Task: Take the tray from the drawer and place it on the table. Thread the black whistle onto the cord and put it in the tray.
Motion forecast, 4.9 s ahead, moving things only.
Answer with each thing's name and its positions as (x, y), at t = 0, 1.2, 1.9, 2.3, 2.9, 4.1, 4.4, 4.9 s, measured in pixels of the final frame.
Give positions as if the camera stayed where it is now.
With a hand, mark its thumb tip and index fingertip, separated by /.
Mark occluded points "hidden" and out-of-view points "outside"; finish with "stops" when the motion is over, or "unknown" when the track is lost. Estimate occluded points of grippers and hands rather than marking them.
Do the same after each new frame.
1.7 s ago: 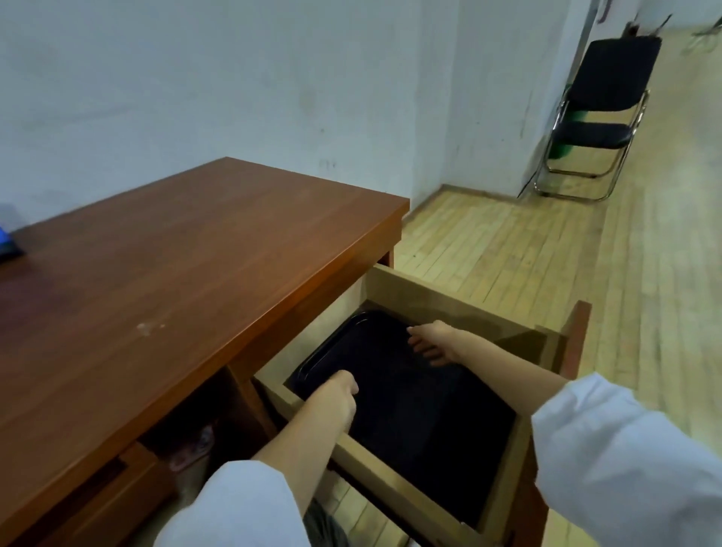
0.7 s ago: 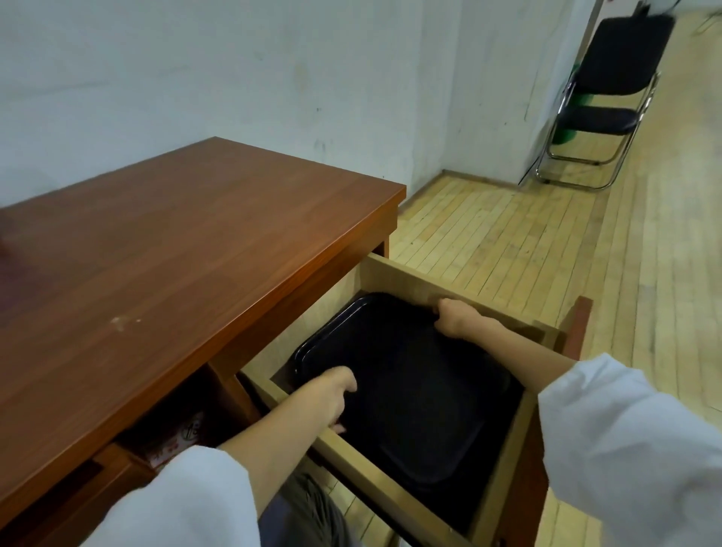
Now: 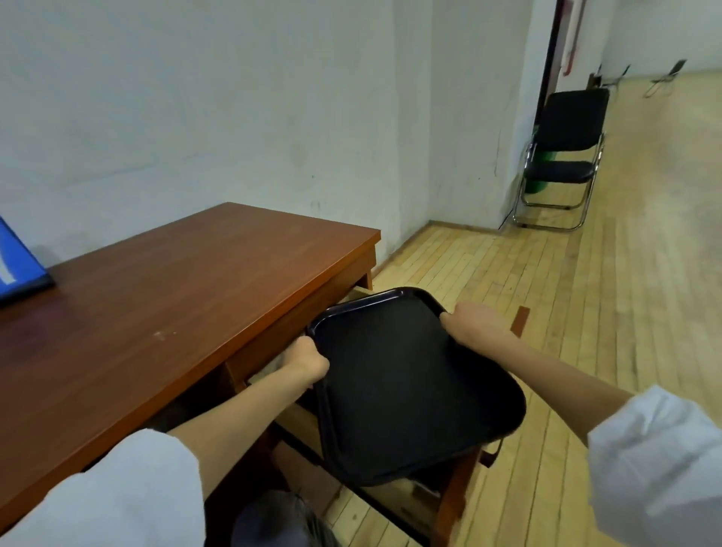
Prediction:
black plastic tray: (408, 383) (9, 372) outside outside stops
left hand: (319, 364)/(316, 353) outside outside outside outside outside outside outside
right hand: (447, 314)/(457, 332) (125, 286)/(137, 294) (84, 295)/(101, 300) (5, 326)/(7, 314) outside outside outside outside

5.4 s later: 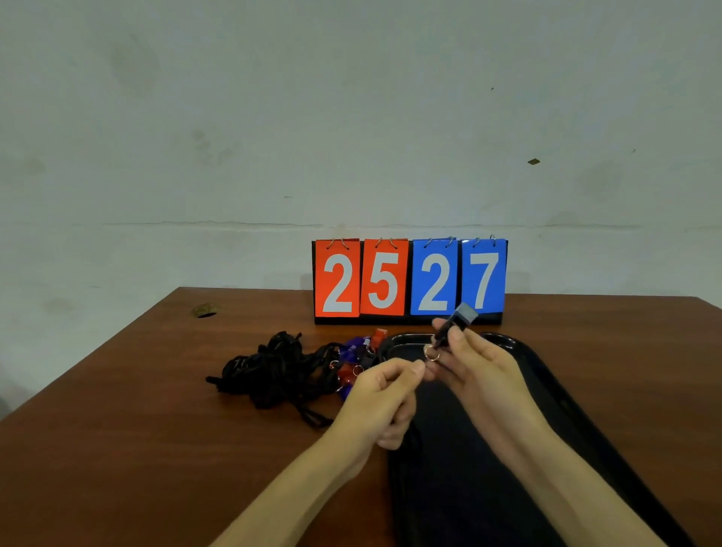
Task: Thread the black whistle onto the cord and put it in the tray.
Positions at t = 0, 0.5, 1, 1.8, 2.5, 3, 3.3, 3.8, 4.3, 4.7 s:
black whistle with grey tip and cord: (453, 325) (529, 306) (439, 342) (439, 345) (393, 397) (453, 331) (430, 375) (401, 413) (393, 405) (420, 355)
left hand: (426, 367)/(435, 381) (304, 346)/(314, 337) (428, 374)/(436, 388) (404, 376)/(406, 371) (404, 390)/(422, 390) (424, 380)/(436, 405) (438, 393)/(440, 420) (401, 358)/(422, 382) (381, 348)/(417, 376) (391, 347)/(427, 392)
right hand: (446, 333)/(429, 322) (528, 306)/(503, 314) (432, 357)/(426, 343) (446, 360)/(441, 368) (412, 407)/(402, 403) (461, 349)/(462, 345) (444, 376)/(441, 370) (418, 416)/(410, 408) (417, 413)/(406, 410) (441, 371)/(434, 367)

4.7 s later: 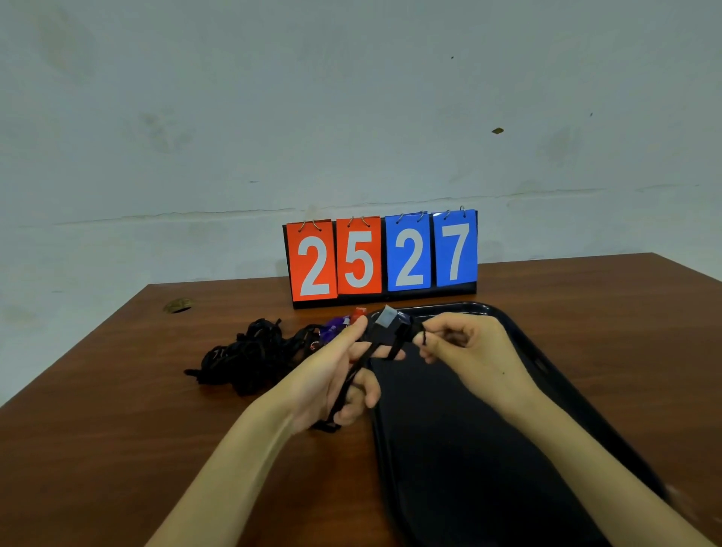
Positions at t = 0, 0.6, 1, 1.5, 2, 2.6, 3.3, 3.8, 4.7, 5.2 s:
black whistle with grey tip and cord: (397, 325) (428, 313) (396, 363) (401, 363) (465, 296) (379, 353) (404, 321) (423, 324) (396, 338) (429, 317)
left hand: (368, 319)/(407, 360) (394, 352)/(406, 383) (364, 317)/(413, 341) (372, 334)/(389, 352) (353, 360)/(357, 375) (388, 371)/(412, 335) (392, 340)/(403, 351) (397, 342)/(396, 377) (386, 338)/(390, 371) (406, 352)/(408, 385)
right hand: (418, 339)/(411, 335) (443, 327)/(442, 323) (416, 366)/(409, 361) (412, 366)/(414, 365) (478, 307)/(481, 313) (397, 365)/(397, 372) (424, 339)/(408, 348) (435, 332)/(436, 333) (414, 351)/(408, 352) (442, 327)/(442, 327)

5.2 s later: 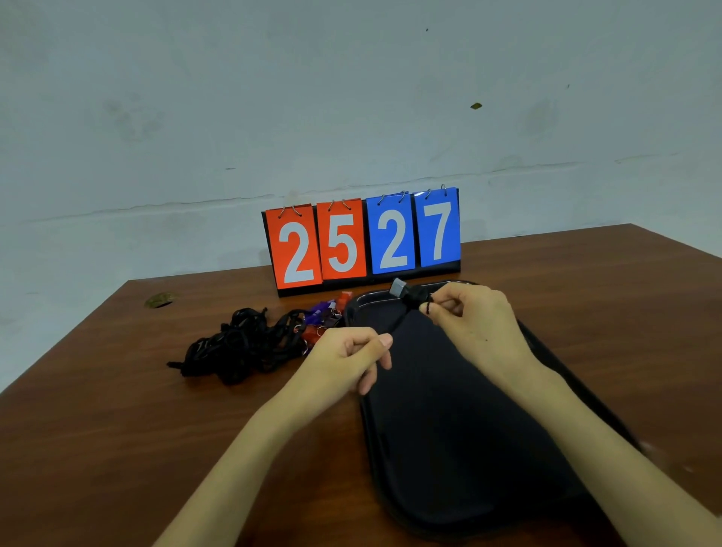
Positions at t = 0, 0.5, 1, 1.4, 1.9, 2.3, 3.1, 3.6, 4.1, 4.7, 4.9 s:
black whistle with grey tip and cord: (411, 295) (377, 368) (353, 361) (397, 295) (386, 349) (358, 379) (390, 297) (383, 305) (378, 317) (387, 314) (379, 317)
left hand: (389, 331)/(392, 364) (394, 336)/(388, 363) (371, 322)/(365, 348) (372, 320)/(376, 350) (391, 339)/(378, 361) (375, 332)/(360, 351) (376, 320)/(379, 302) (376, 317)/(370, 294) (361, 318)/(374, 315) (377, 327)/(379, 311) (366, 327)/(373, 315)
right hand: (425, 305)/(425, 305) (388, 362)/(384, 359) (375, 361)/(367, 359) (409, 307)/(409, 308) (391, 344)/(393, 343) (373, 379)/(373, 375) (395, 313)/(381, 321) (383, 325)/(368, 331) (378, 336)/(369, 343) stops

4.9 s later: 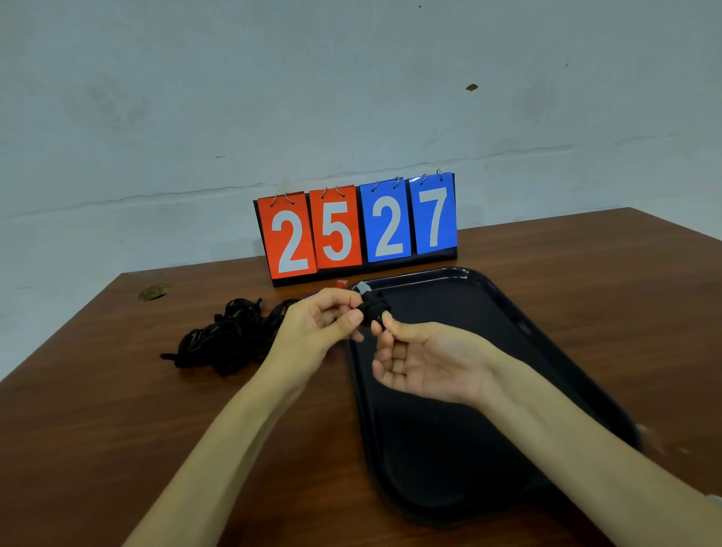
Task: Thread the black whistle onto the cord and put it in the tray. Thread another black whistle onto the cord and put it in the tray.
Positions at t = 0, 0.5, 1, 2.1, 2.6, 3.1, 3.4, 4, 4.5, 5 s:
all-black whistle with cord: hidden hidden hidden (323, 311) (324, 311) (309, 302) (296, 290) (304, 287) (377, 265) (424, 253)
left hand: (359, 314)/(367, 303) (353, 307)/(367, 294) (361, 310)/(362, 287) (305, 332)/(318, 318) (288, 325)/(305, 314) (283, 303)/(287, 289) (283, 283)/(302, 296) (279, 284)/(289, 283) (347, 308)/(343, 287) (281, 271)/(247, 270)
right hand: (375, 320)/(366, 331) (375, 321)/(369, 330) (384, 318)/(371, 327) (380, 304)/(396, 314) (333, 314)/(320, 297) (305, 299)/(296, 290) (311, 300)/(291, 280) (314, 301)/(299, 296) (379, 254)/(358, 260) (418, 252)/(422, 263)

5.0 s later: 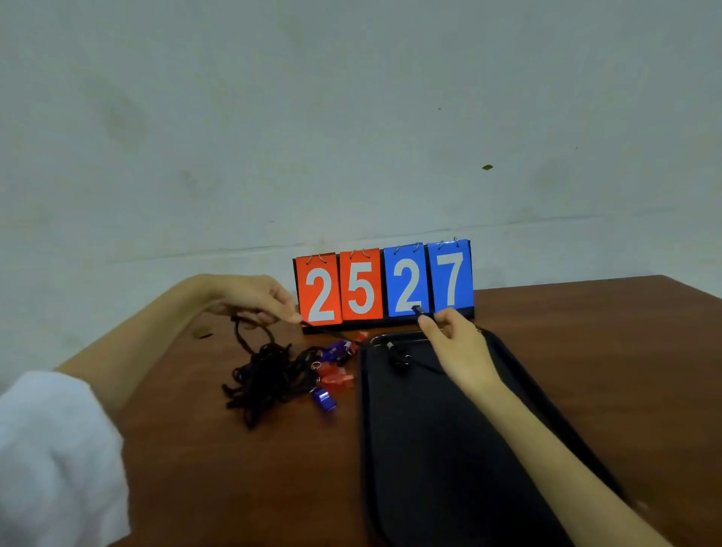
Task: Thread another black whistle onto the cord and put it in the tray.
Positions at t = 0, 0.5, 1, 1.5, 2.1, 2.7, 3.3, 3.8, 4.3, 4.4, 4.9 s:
all-black whistle with cord: (423, 315) (408, 320) (407, 312) (418, 319) (362, 351) (386, 351) (349, 383) (398, 318) (384, 361) (369, 370) (368, 350)
left hand: (304, 323)/(277, 320) (316, 347)/(312, 352) (408, 336)/(412, 333) (384, 361)/(386, 371) (373, 342)/(374, 354) (391, 360)/(380, 372) (377, 352)/(358, 370) (383, 341)/(379, 364) (393, 348)/(381, 363) (388, 342)/(377, 354) (376, 340)/(373, 359)
right hand: (422, 313)/(426, 322) (410, 320)/(404, 323) (409, 323)/(400, 328) (429, 327)/(416, 336) (381, 363)/(375, 354) (398, 362)/(401, 352) (369, 388)/(367, 385) (410, 333)/(413, 328) (393, 369)/(394, 360) (385, 378)/(386, 373) (384, 364)/(382, 357)

